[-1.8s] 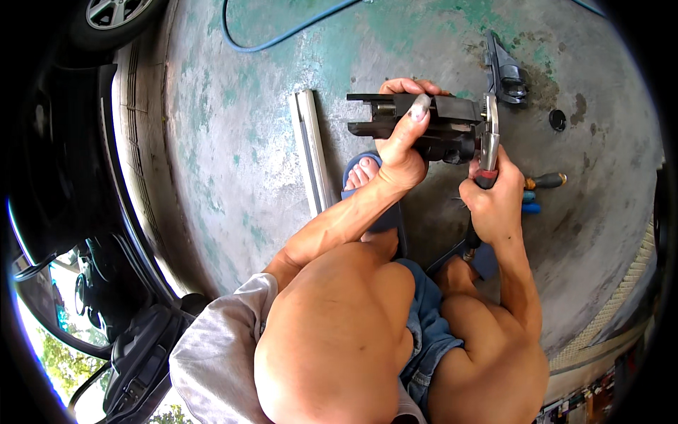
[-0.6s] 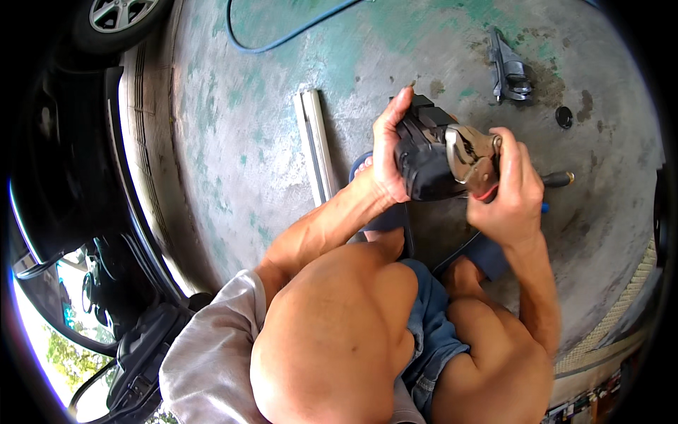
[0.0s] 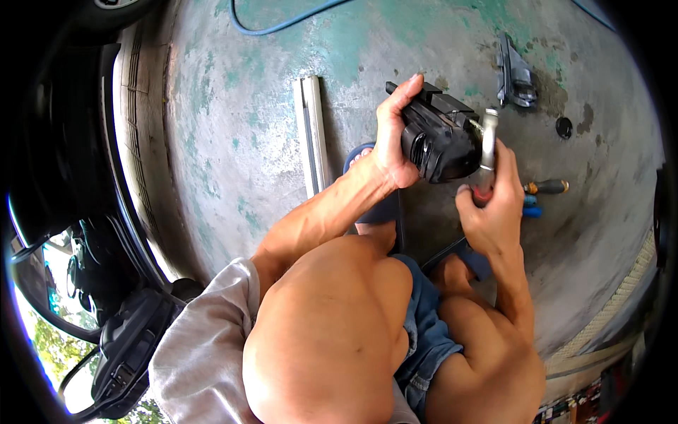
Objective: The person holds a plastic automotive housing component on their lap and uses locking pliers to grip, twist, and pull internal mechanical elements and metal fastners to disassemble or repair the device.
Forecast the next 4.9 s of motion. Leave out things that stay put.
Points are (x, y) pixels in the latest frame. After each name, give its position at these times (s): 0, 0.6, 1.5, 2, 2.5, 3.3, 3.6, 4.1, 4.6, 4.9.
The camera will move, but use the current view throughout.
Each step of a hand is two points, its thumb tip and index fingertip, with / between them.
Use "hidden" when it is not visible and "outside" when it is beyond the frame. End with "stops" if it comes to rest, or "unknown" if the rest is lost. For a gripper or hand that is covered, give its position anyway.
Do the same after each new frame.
black plastic housing with bolts: (436, 132) (417, 104) (429, 114) (417, 107) (407, 97) (401, 110) (409, 118) (403, 117) (402, 112) (415, 111)
locking pliers with red-black handle: (486, 170) (508, 159) (535, 191) (611, 226) (543, 185) (496, 174) (495, 176) (491, 175) stops
left hand: (404, 72)/(444, 95) (370, 55)/(416, 68) (381, 65)/(440, 77) (377, 57)/(432, 66) (376, 57)/(394, 59) (439, 131)/(400, 74) (452, 145)/(416, 84) (445, 144)/(409, 85) (444, 141)/(397, 74) (416, 110)/(400, 68)
right hand: (472, 182)/(494, 134) (478, 162)/(498, 130) (530, 188)/(527, 159) (610, 207)/(589, 168) (541, 241)/(499, 154) (481, 252)/(460, 173) (480, 254)/(458, 176) (472, 248)/(459, 173) (465, 244)/(462, 170) (459, 246)/(464, 167)

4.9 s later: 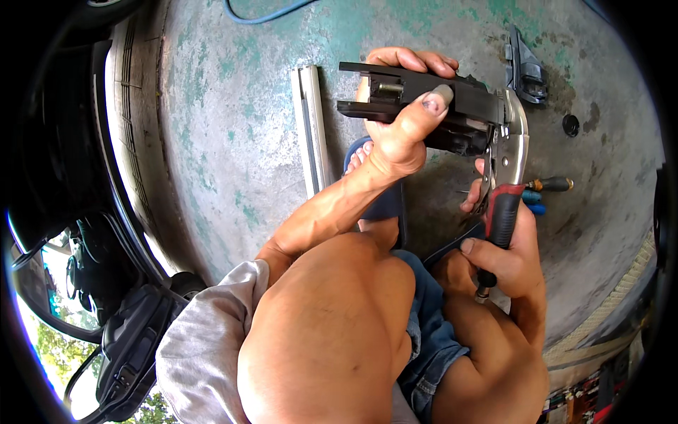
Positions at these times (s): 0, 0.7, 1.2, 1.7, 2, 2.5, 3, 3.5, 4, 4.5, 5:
black plastic housing with bolts: (432, 107) (429, 102) (427, 106) (428, 105) (430, 115) (479, 147) (468, 122) (450, 108) (442, 109) (442, 115) (423, 94)
locking pliers with red-black handle: (504, 176) (515, 175) (515, 174) (519, 176) (502, 177) (510, 192) (509, 174) (501, 155) (501, 161) (500, 167) (471, 156)
left hand: (435, 107)/(417, 60) (455, 113)/(410, 53) (460, 135)/(419, 68) (464, 141)/(425, 69) (466, 147)/(434, 85) (496, 168)/(488, 123) (491, 146)/(472, 98) (434, 80)/(431, 68) (409, 72)/(433, 76) (400, 70)/(432, 84) (391, 54)/(429, 66)
right hand: (470, 250)/(477, 167) (477, 251)/(487, 163) (474, 233)/(485, 162) (478, 228)/(490, 162) (467, 210)/(473, 177) (472, 199)/(472, 196) (475, 180)/(476, 196) (480, 185)/(490, 183) (487, 194)/(500, 183) (483, 194)/(507, 185) (451, 195)/(481, 166)

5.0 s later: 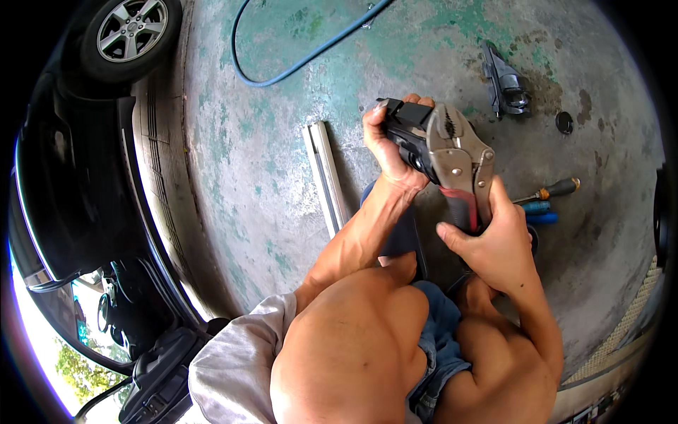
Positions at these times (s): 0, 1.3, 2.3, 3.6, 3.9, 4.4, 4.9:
black plastic housing with bolts: (413, 135) (419, 136) (417, 119) (391, 115) (393, 112) (390, 126) (385, 141)
locking pliers with red-black handle: (465, 182) (465, 181) (460, 167) (471, 167) (455, 172) (447, 185) (448, 188)
left hand: (379, 105)/(414, 108) (382, 101)/(425, 103) (376, 81)/(418, 83) (351, 92)/(371, 86) (373, 103)/(369, 94) (402, 142)/(377, 114) (384, 185)/(359, 128)
right hand: (452, 222)/(477, 190) (465, 228)/(438, 222) (466, 206)/(465, 214) (488, 185)/(494, 187) (473, 211)/(479, 188) (461, 218)/(462, 171) (451, 211)/(458, 164)

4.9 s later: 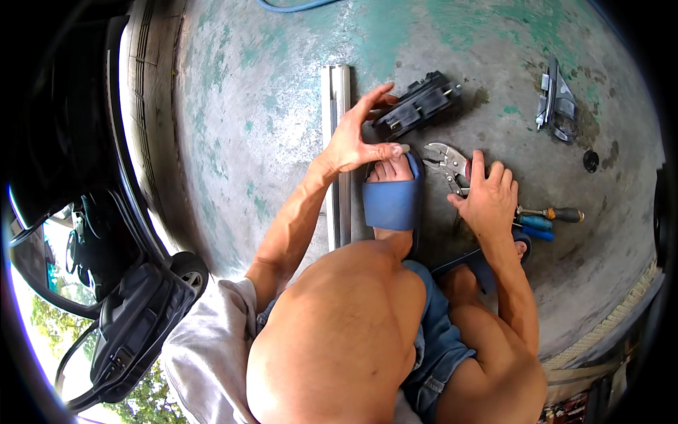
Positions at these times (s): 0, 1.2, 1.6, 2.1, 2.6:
black plastic housing with bolts: (415, 107) (478, 93) (490, 90) (482, 82) (500, 96)
locking pliers with red-black handle: (461, 173) (560, 281) (528, 237) (540, 227) (533, 201)
left hand: (403, 154)/(388, 84) (492, 140)/(467, 60) (503, 145)/(472, 57) (485, 125)/(468, 42) (474, 121)/(512, 66)
right hand: (457, 196)/(479, 153) (544, 321)/(590, 266) (540, 268)/(513, 205) (538, 279)/(511, 189) (508, 255)/(511, 188)

